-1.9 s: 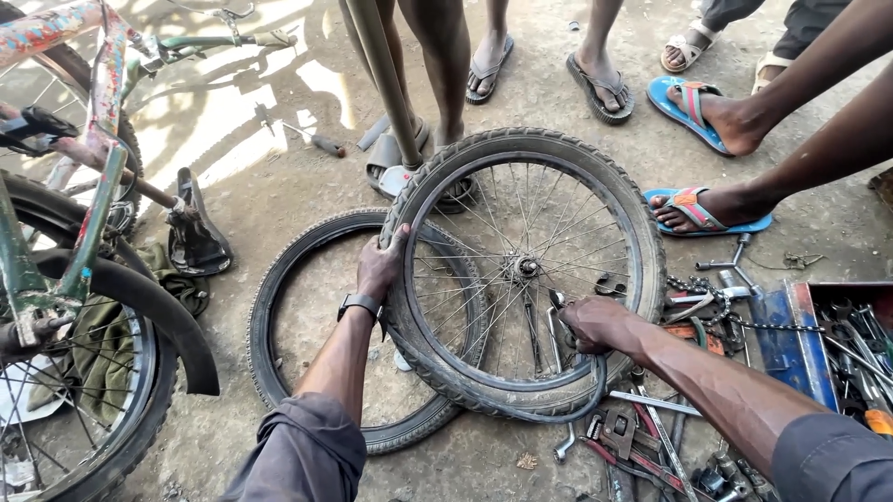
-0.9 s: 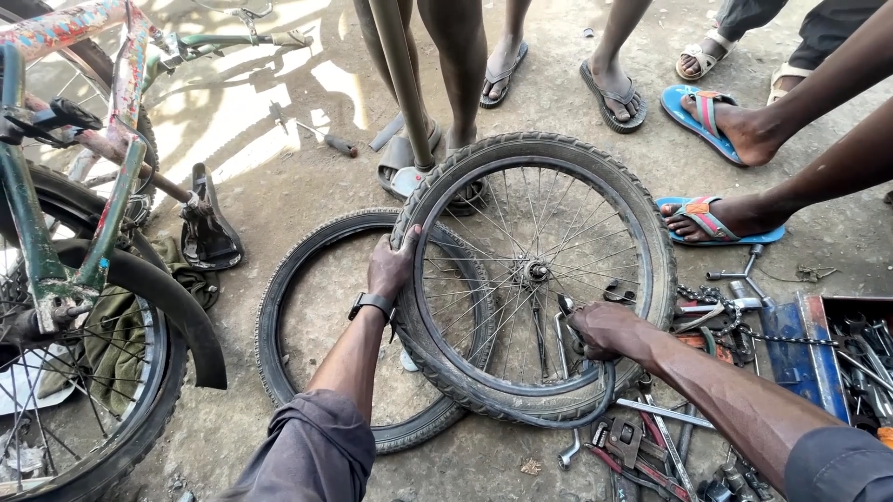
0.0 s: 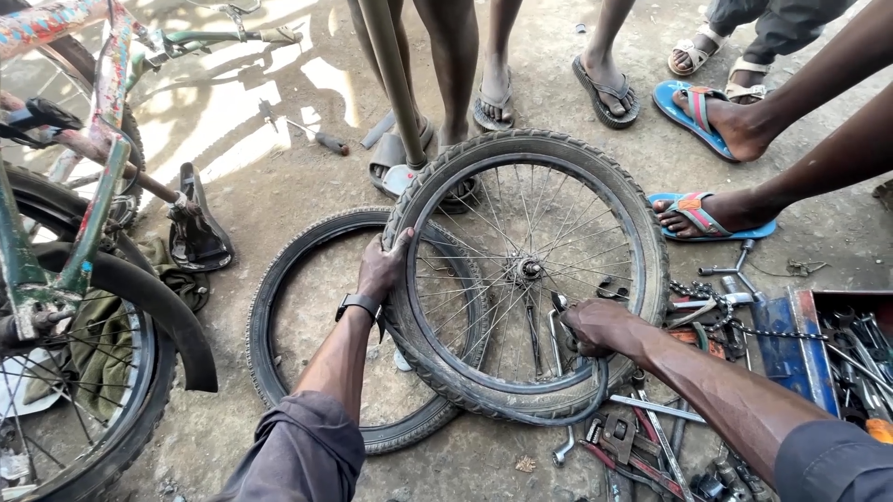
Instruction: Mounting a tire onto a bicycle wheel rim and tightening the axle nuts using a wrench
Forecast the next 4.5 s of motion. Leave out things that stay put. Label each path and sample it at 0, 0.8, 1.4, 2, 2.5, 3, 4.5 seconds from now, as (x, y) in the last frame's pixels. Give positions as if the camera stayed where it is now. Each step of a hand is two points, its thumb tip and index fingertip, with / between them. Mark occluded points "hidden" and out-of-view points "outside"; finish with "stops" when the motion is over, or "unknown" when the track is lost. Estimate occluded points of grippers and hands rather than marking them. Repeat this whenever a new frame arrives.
left hand: (416, 230)/(402, 249) (387, 226)/(397, 239) (359, 269)/(396, 275) (364, 266)/(401, 276) (372, 261)/(406, 268) (402, 253)/(396, 273) (531, 92)/(518, 67)

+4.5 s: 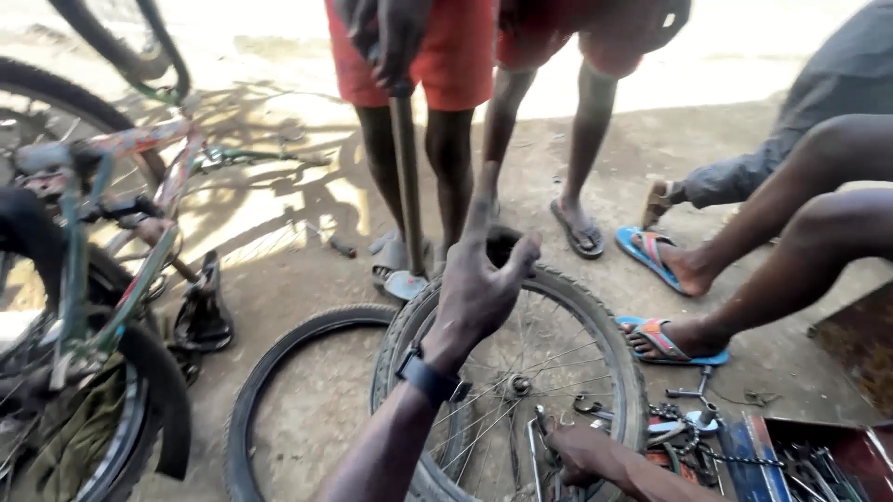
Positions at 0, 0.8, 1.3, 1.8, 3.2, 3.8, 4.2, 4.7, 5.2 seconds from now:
spoked bicycle wheel with knobby tire: (513, 388) (510, 380) (517, 362) (506, 359) (514, 365) stops
left hand: (523, 248)/(513, 229) (414, 349)/(392, 358) (423, 317)/(400, 312) (507, 416)/(508, 391) (528, 482)/(531, 461) stops
right hand: (571, 475)/(565, 465) (562, 464)/(562, 430) (542, 457)/(547, 440) (538, 462)/(548, 444) (538, 462)/(546, 460) (544, 463)/(550, 456) (541, 464)/(546, 460) (543, 457)/(553, 459) (542, 460)/(552, 455)

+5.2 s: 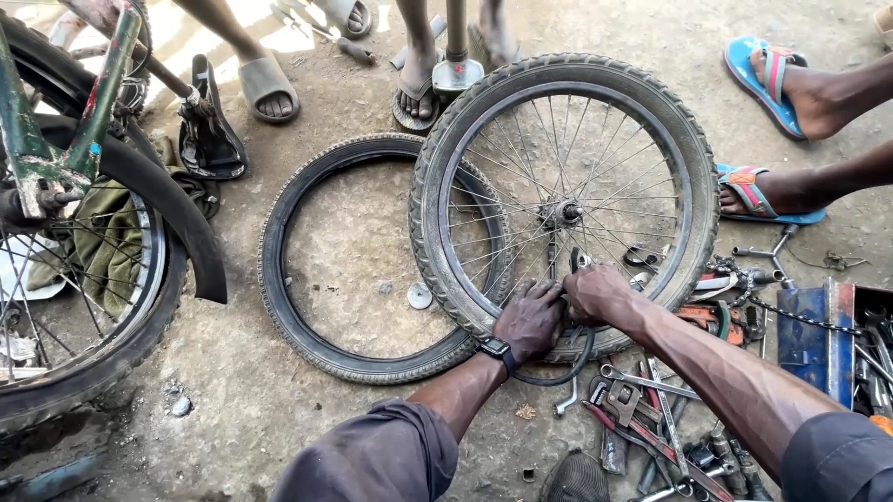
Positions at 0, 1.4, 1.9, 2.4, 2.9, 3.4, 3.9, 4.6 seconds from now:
left hand: (562, 320)/(563, 303) (562, 322)/(563, 304) (563, 320)/(563, 304) (561, 320)/(562, 304) (562, 321)/(562, 304) (451, 163)/(436, 149) (449, 181)/(440, 198) (448, 184)/(433, 199)

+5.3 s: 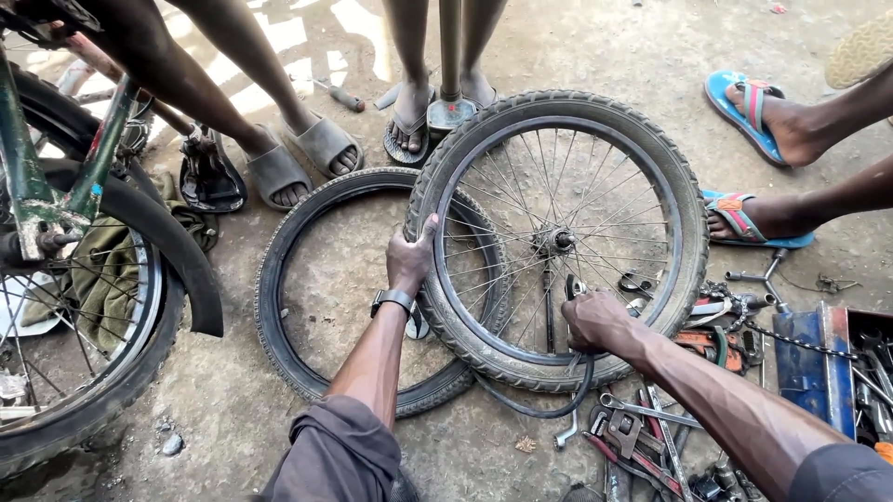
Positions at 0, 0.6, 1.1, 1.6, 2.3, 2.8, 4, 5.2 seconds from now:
left hand: (441, 217)/(426, 235) (438, 220)/(425, 241) (440, 225)/(425, 246) (438, 223)/(430, 242) (437, 226)/(427, 243) (439, 232)/(431, 243) (442, 227)/(430, 236) (401, 254)/(433, 260)

